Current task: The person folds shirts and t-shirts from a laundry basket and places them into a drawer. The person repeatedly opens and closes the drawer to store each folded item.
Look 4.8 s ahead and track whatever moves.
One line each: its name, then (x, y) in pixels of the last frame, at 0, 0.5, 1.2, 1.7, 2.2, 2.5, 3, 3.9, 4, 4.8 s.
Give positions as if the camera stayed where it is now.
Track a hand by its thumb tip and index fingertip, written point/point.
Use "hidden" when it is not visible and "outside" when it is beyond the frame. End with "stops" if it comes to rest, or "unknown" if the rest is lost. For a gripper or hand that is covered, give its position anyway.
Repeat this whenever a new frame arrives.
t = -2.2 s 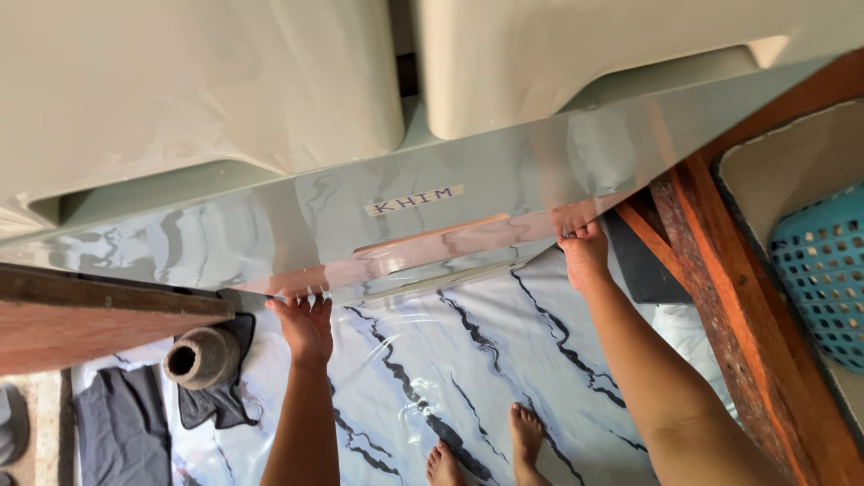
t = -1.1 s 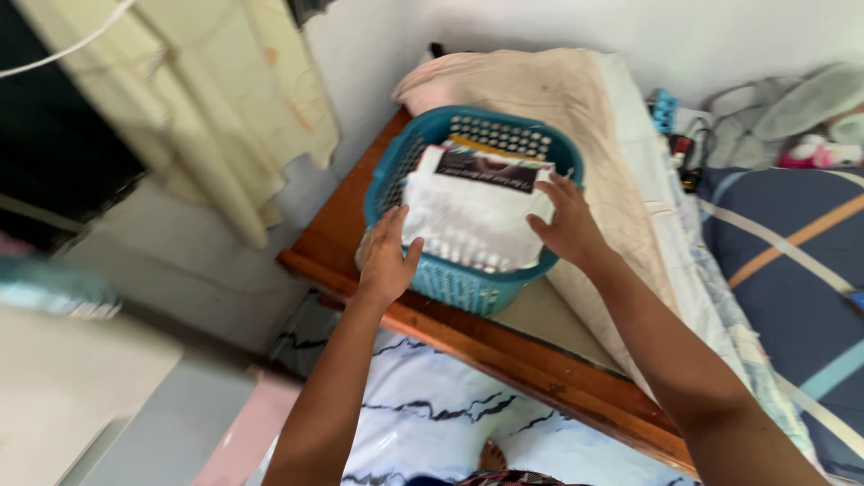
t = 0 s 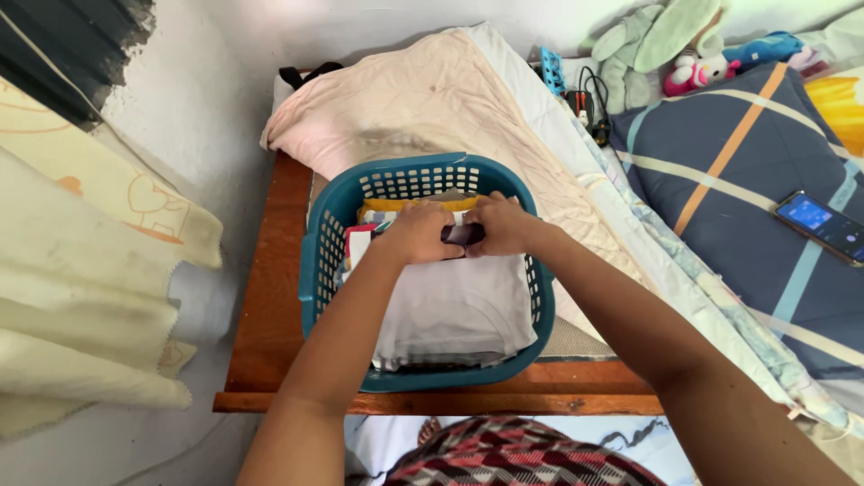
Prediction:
white t-shirt with dark picture and quote: (452, 290) (447, 286) (453, 284) (454, 278) (447, 298) (448, 295) (437, 263) (451, 264) (447, 276) (446, 269)
left hand: (457, 256)/(446, 233) (390, 275)/(389, 250) (389, 292)/(379, 274) (393, 254)/(348, 222) (377, 280)/(347, 246) (359, 260)/(319, 245) (427, 330)/(401, 316) (352, 214)/(346, 208) (366, 218)/(357, 214) (440, 249)/(417, 213)
right hand: (473, 256)/(471, 230) (498, 247)/(487, 234) (504, 239)/(492, 231) (510, 242)/(501, 225) (385, 269)/(335, 251) (374, 269)/(357, 259) (375, 196)/(365, 182) (520, 197)/(515, 189) (501, 205)/(500, 203) (444, 242)/(467, 195)

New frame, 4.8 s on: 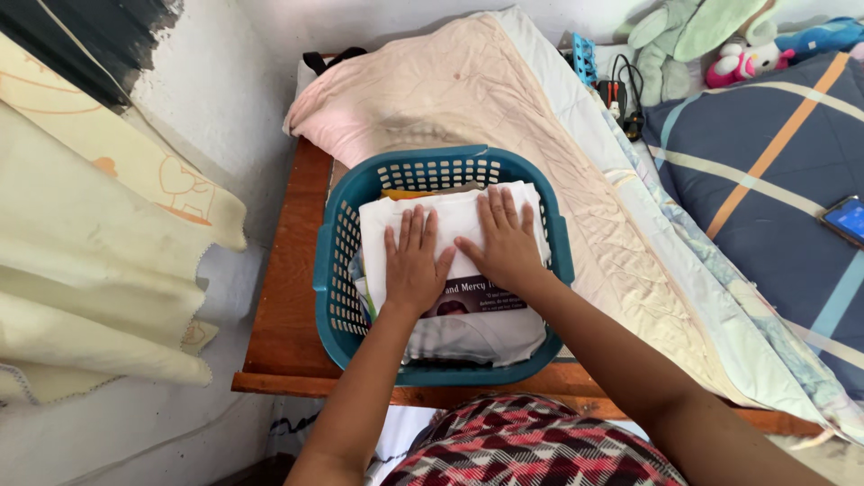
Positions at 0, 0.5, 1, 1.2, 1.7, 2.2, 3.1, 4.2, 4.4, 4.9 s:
left hand: (452, 247)/(431, 209) (404, 263)/(376, 231) (335, 372)/(288, 356) (315, 453)/(263, 441) outside outside outside outside outside outside
right hand: (457, 240)/(483, 193) (437, 254)/(456, 198) (376, 320)/(362, 258) (343, 372)/(321, 308) outside outside outside outside outside outside

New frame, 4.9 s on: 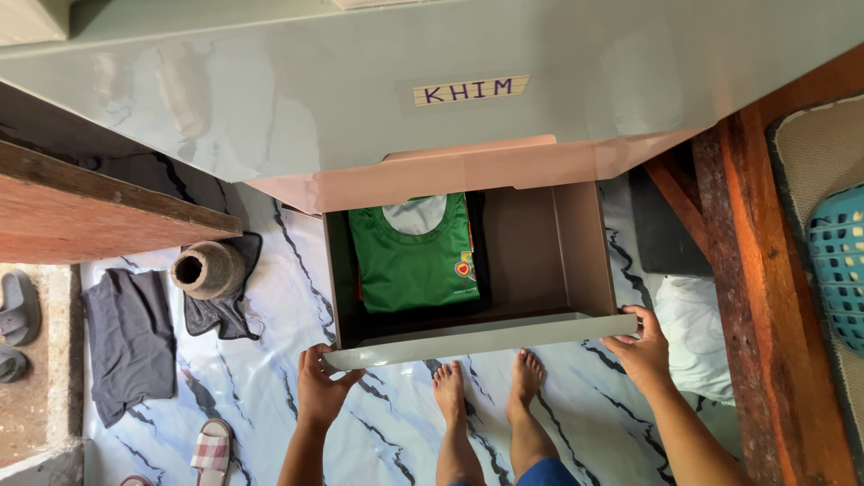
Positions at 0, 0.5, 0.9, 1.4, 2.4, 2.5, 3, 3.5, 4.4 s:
left hand: (361, 371)/(331, 352) (441, 343)/(434, 302) (743, 310)/(774, 279) outside outside outside outside outside outside
right hand: (601, 336)/(624, 309) (677, 338)/(714, 309) outside outside outside outside outside outside outside

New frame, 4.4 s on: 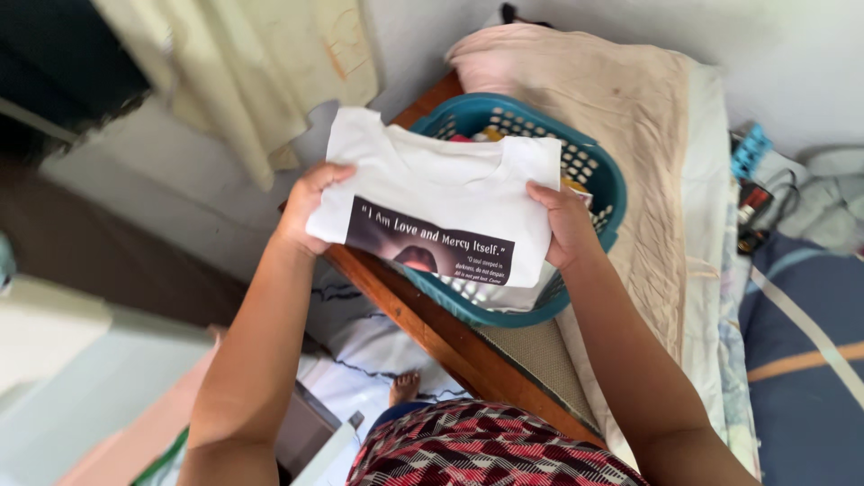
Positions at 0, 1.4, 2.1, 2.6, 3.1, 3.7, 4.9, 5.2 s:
white t-shirt with dark picture and quote: (439, 200) (201, 479) (176, 478) (179, 479) (182, 477) (164, 485) (140, 465) hidden
grey plastic drawer: (321, 439) (321, 439) (321, 439) (321, 439) (321, 439) (321, 439) (266, 414) (236, 398)
left hand: (349, 167)/(366, 165) outside outside outside outside outside outside outside
right hand: (530, 186)/(519, 171) (220, 423)/(218, 406) (217, 422)/(221, 408) (227, 436)/(246, 407) (246, 456)/(261, 402) (190, 466)/(181, 417) (249, 345)/(280, 325) (244, 320)/(266, 307)

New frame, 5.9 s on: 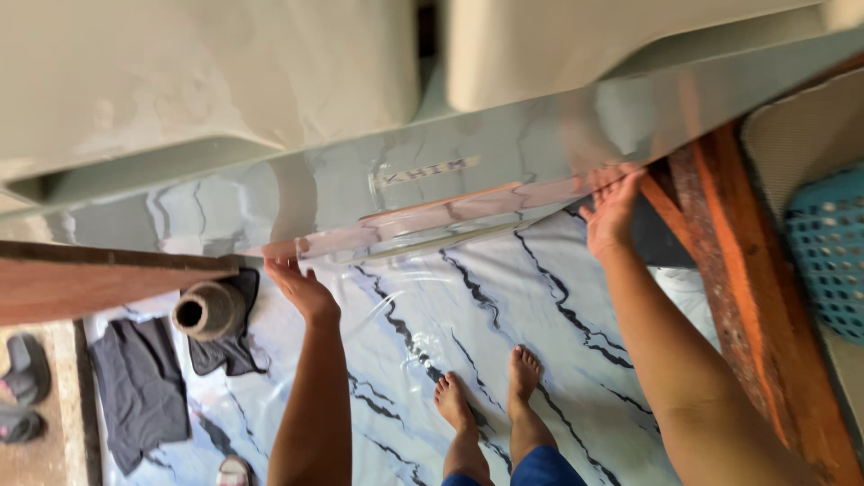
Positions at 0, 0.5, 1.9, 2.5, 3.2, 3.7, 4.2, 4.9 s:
left hand: (268, 264)/(275, 246) (451, 260)/(451, 255) outside outside outside outside outside outside
right hand: (638, 175)/(605, 162) (657, 250)/(700, 218) outside outside outside outside outside outside

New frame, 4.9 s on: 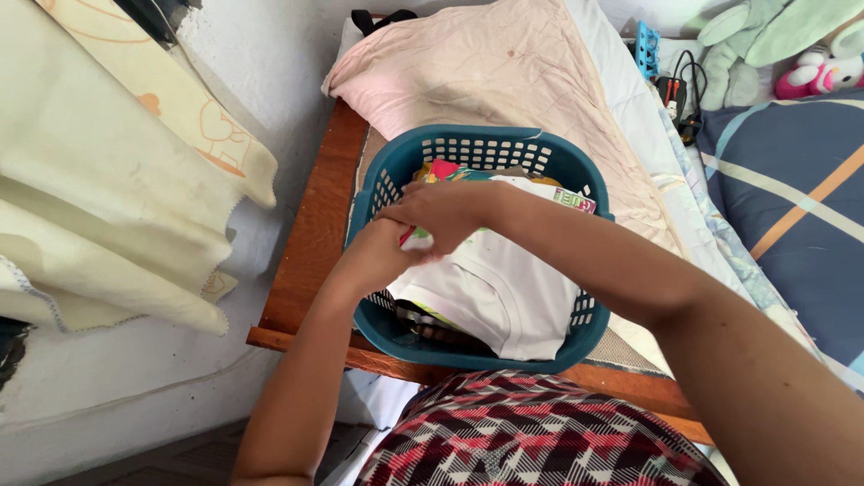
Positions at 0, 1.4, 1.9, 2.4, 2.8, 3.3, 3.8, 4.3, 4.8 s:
white t-shirt with colorful leaf print: (489, 270) (436, 177) (497, 253) (491, 248) (493, 246) (495, 246) (513, 254) stops
left hand: (431, 253)/(421, 226) (349, 215)/(343, 200) (404, 162)/(394, 141) (425, 182)/(397, 158) (422, 194)/(398, 166) (473, 241)/(453, 195) (440, 277)/(424, 244) (368, 407)/(343, 377) outside
right hand: (436, 256)/(382, 222) (507, 115)/(504, 94) (591, 195)/(594, 167) (566, 187)/(573, 173) (567, 209)/(594, 175) (490, 234)/(517, 187) (481, 249)/(490, 196) (397, 341)/(386, 283) outside

